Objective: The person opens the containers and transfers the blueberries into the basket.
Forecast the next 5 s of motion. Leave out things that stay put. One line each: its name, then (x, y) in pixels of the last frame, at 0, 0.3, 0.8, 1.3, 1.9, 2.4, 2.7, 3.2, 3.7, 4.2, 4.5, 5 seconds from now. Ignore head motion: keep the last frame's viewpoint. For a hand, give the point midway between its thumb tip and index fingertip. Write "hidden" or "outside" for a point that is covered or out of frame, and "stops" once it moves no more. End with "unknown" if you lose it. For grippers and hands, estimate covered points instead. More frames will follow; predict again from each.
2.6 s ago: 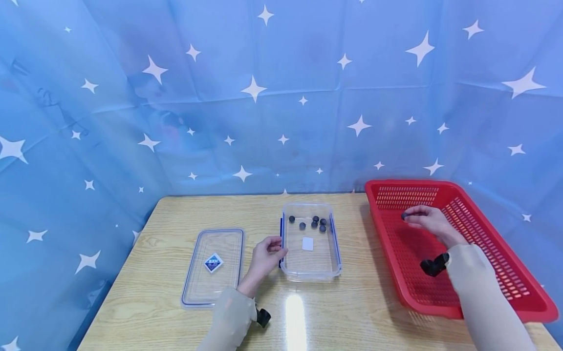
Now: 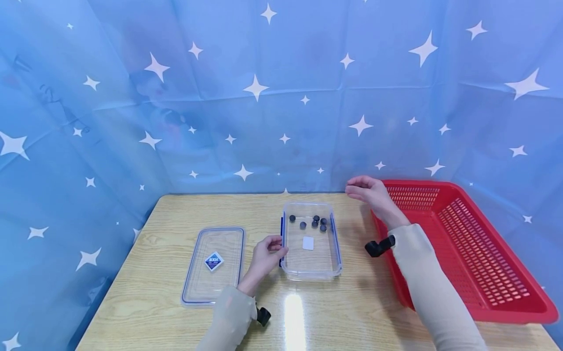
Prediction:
dark blueberry: (303, 225) (303, 225) (303, 225) (303, 225) (303, 225) (303, 225) (303, 225) (303, 225) (302, 222) (301, 219) (300, 217) (308, 201)
right hand: (354, 186) (340, 189) (320, 200) (312, 205) (309, 212) (306, 213) (305, 214) (307, 218) (308, 224) (306, 222) (306, 214) (314, 199)

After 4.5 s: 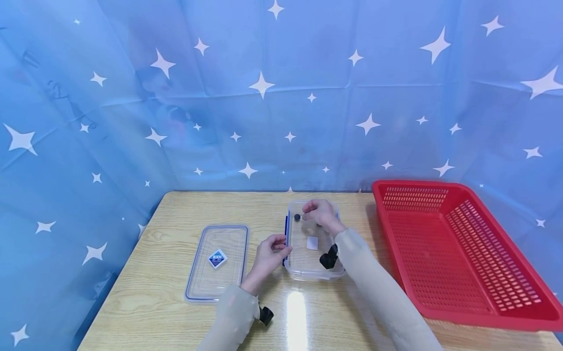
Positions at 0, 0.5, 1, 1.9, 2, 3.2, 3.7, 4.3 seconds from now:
dark blueberry: (304, 216) (313, 201) (329, 193) (370, 188) (377, 188) (417, 198) (413, 210) (394, 225)
right hand: (311, 214) (319, 198) (337, 189) (377, 183) (384, 183) (428, 195) (423, 207) (421, 203)

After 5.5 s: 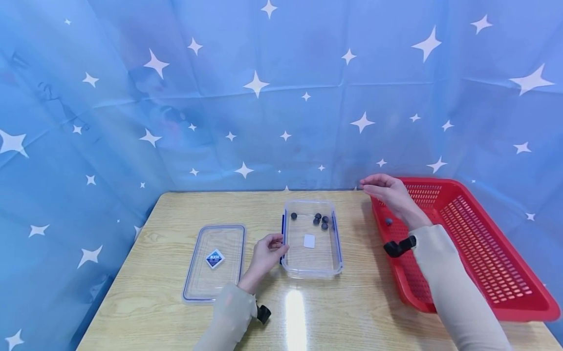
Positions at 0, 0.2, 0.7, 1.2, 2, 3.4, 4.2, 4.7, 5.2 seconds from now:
dark blueberry: (294, 215) (294, 215) (294, 215) (294, 215) (294, 215) (292, 219) (292, 220) (297, 209) (311, 197)
right hand: (370, 184) (362, 184) (342, 188) (326, 195) (309, 209) (300, 217) (298, 220) (303, 211) (317, 198)

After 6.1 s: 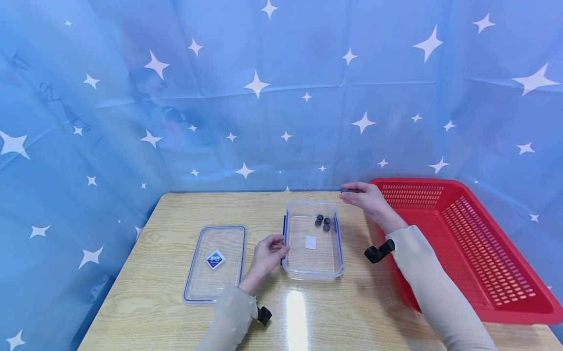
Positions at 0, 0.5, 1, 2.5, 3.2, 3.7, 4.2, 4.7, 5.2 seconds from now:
dark blueberry: (343, 190) (364, 189) (387, 193) (393, 228) hidden hidden hidden hidden hidden
right hand: (349, 191) (369, 189) (393, 193) (406, 201) (370, 196) (341, 202) (326, 215) (327, 220) (322, 220)

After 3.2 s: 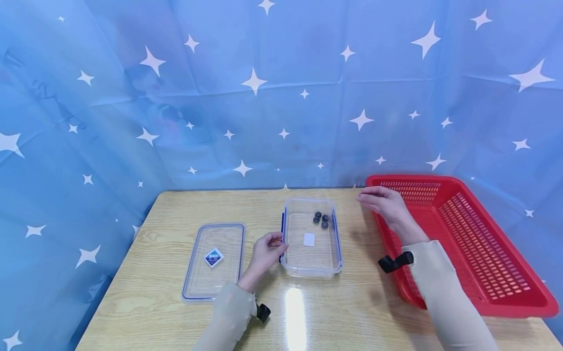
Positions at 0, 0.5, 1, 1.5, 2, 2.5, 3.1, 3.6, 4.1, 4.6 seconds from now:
dark blueberry: (316, 220) (316, 220) (316, 220) (316, 220) (312, 220) (307, 222) (297, 222) (293, 222) (290, 226) (289, 231)
right hand: (368, 193) (339, 200) (325, 212) (325, 217) (320, 217) (317, 222) (307, 224) (300, 223) (298, 228) (297, 233)

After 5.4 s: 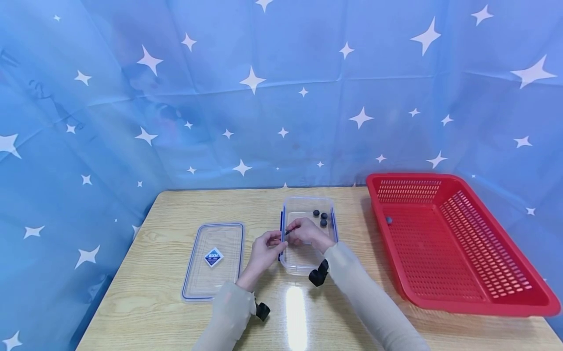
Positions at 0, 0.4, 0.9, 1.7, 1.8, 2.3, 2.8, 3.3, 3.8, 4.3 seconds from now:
dark blueberry: (288, 232) (292, 227) (310, 209) (359, 195) (365, 195) (396, 197) (416, 201) (430, 204) (415, 222) (415, 222)
right hand: (296, 235) (298, 229) (316, 211) (365, 195) (372, 195) (401, 198) (422, 201) (440, 204) (443, 207) (437, 202)

